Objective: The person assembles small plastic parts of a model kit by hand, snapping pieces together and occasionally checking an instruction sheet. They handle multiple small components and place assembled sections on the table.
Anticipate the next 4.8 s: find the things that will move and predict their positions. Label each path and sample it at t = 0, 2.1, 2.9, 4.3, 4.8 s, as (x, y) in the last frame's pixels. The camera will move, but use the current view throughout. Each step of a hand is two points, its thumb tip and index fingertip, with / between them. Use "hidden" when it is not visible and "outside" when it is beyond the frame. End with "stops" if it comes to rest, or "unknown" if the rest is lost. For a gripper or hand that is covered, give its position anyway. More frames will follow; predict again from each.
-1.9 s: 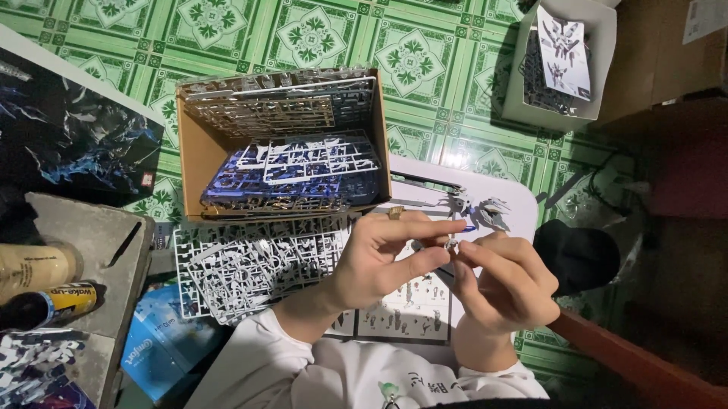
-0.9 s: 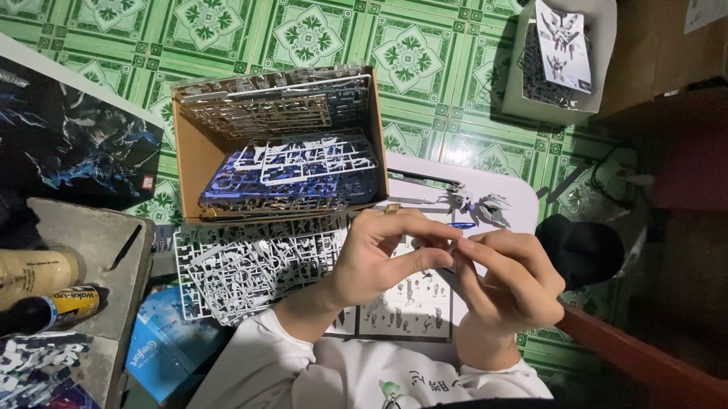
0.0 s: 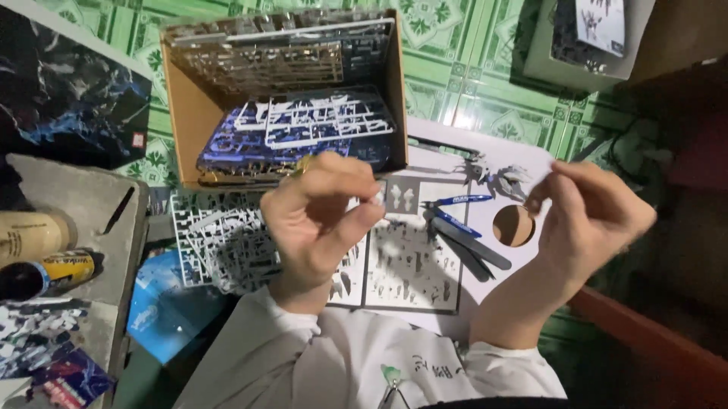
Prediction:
small gray and white model joint: hidden hidden (451, 258) (491, 252) (489, 246)
left hand: (378, 215)/(367, 193) (405, 245)/(398, 235) (432, 296)/(435, 282) (474, 258)/(482, 240) (475, 254)/(481, 237)
right hand: (555, 175)/(560, 164) (389, 59)/(388, 58) (480, 268)/(487, 262) (493, 255)/(505, 248) (494, 251)/(503, 247)

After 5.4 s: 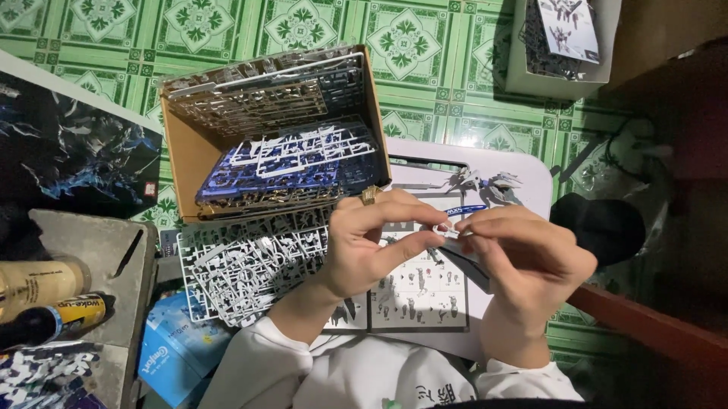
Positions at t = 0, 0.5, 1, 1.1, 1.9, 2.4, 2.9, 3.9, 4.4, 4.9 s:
small gray and white model joint: (461, 234) (429, 265) (444, 289) (440, 292) (432, 298) (434, 295) (445, 262) stops
tiny white armor piece: (445, 231) (409, 224) hidden hidden hidden hidden (439, 262) (438, 256) (442, 256) (444, 257)
left hand: (441, 244)/(440, 221) (414, 238)/(405, 214) (399, 282)/(406, 272) (391, 285)/(399, 279) (390, 292)/(390, 303) (414, 289)/(418, 285) (432, 264)/(437, 253) (431, 261)/(434, 251) (435, 262)/(439, 253) (436, 264)/(440, 255)
right hand: (474, 237)/(484, 227) (435, 274)/(433, 263) (448, 295)/(447, 288) (445, 294)/(443, 289) (437, 299)/(434, 294) (442, 297)/(441, 293) (451, 265)/(454, 259) (449, 254)/(454, 251) (448, 255)/(454, 254) (453, 250)/(455, 250)

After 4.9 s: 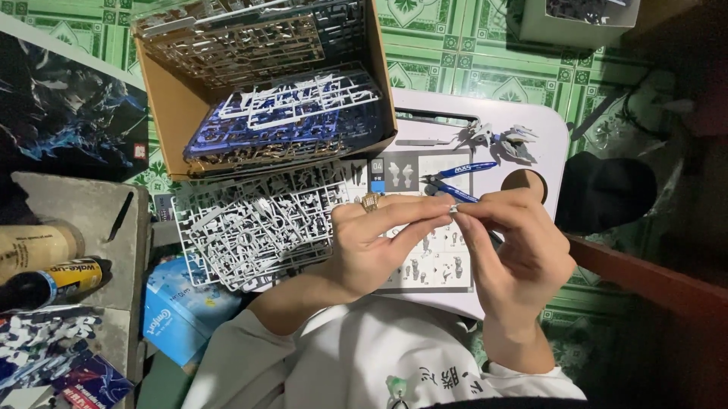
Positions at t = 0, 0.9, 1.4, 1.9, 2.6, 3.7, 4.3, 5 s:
small gray and white model joint: (454, 209) (449, 206) (453, 207) (454, 215) (453, 234) (450, 223) (448, 221) (444, 217)
tiny white armor piece: (452, 209) (447, 206) (449, 210) (452, 214) (452, 234) (446, 220) (446, 219) (440, 214)
left hand: (442, 217)/(448, 206) (437, 217)/(439, 206) (440, 208)/(449, 201) (442, 220)/(447, 210) (440, 231)/(445, 228) (432, 221)/(439, 219) (431, 220)/(437, 221) (430, 216)/(436, 227)
right hand: (462, 202)/(463, 202) (446, 200)/(460, 198) (450, 207)/(457, 200) (455, 218)/(462, 217) (456, 231)/(460, 233) (449, 219)/(452, 218) (451, 217)/(450, 218) (440, 217)/(440, 211)

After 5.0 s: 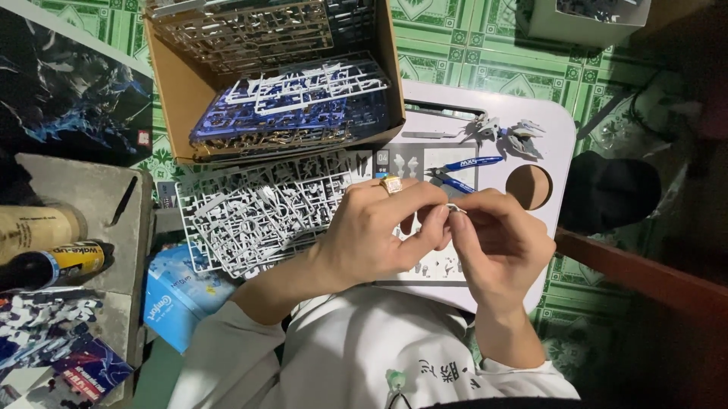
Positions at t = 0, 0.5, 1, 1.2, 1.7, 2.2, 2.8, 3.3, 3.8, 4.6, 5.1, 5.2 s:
small gray and white model joint: (456, 209) (447, 215) (451, 218) (447, 219) (441, 225) (438, 230) (441, 225) (435, 226) (436, 221) hidden hidden hidden
tiny white armor piece: (453, 206) (445, 213) (449, 216) (445, 216) (439, 223) (437, 229) (438, 224) (434, 223) (435, 218) hidden hidden hidden
left hand: (443, 207)/(448, 218) (434, 209)/(438, 222) (432, 213)/(443, 222) (429, 215)/(441, 222) (425, 222)/(439, 229) (423, 221)/(439, 233) (425, 228)/(435, 231) (424, 221)/(422, 237) (424, 213)/(421, 232) (432, 266)/(441, 271) (437, 271)/(438, 279) (439, 266)/(437, 277)
right hand: (452, 209)/(451, 203) (442, 213)/(436, 211) (446, 215)/(443, 214) (446, 216)/(443, 216) (442, 221)/(435, 221) (442, 224)/(432, 222) (443, 222)/(439, 222) (439, 224)/(429, 223) (441, 220)/(431, 216) (455, 266)/(465, 267) (453, 288)/(455, 284) (454, 282)/(456, 278)

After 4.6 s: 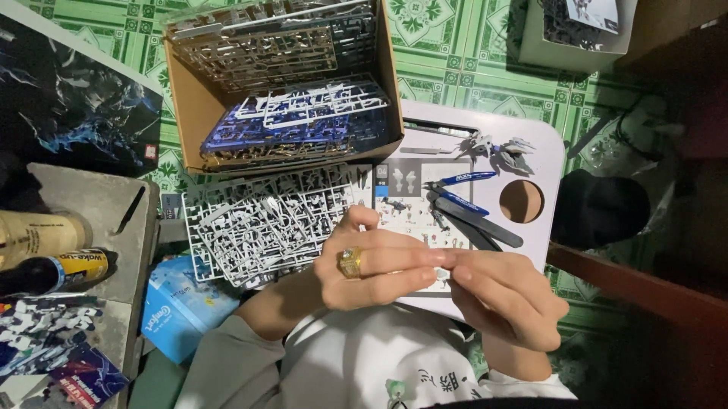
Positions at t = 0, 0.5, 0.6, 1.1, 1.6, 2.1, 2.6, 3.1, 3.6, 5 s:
left hand: (429, 272)/(437, 276) (434, 277)/(435, 285) (435, 273)/(434, 282) (437, 243)/(444, 232) (444, 230)/(452, 219) (440, 241)/(449, 240) (442, 244)/(451, 246) (437, 229)/(445, 222) (432, 230)/(443, 228) (429, 241)/(436, 244)
right hand: (450, 273)/(460, 274) (449, 294)/(451, 289) (450, 288)/(452, 284) (449, 242)/(454, 239) (453, 232)/(448, 229) (445, 242)/(441, 242) (445, 245)/(442, 243) (442, 232)/(439, 222) (440, 226)/(435, 225) (433, 246)/(434, 242)

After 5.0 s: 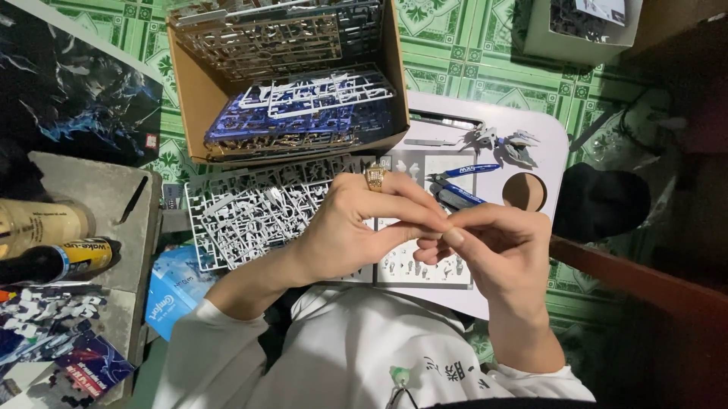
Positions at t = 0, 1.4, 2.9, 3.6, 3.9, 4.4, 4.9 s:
left hand: (435, 228)/(442, 231) (409, 214)/(417, 219) (399, 218)/(405, 216) (406, 297)/(409, 295) (436, 388)/(435, 388) outside outside
right hand: (437, 235)/(439, 231) (433, 221)/(424, 218) (439, 223)/(436, 216) (456, 321)/(455, 333) (471, 352)/(473, 349) (455, 349)/(454, 350) (396, 341)/(392, 338)

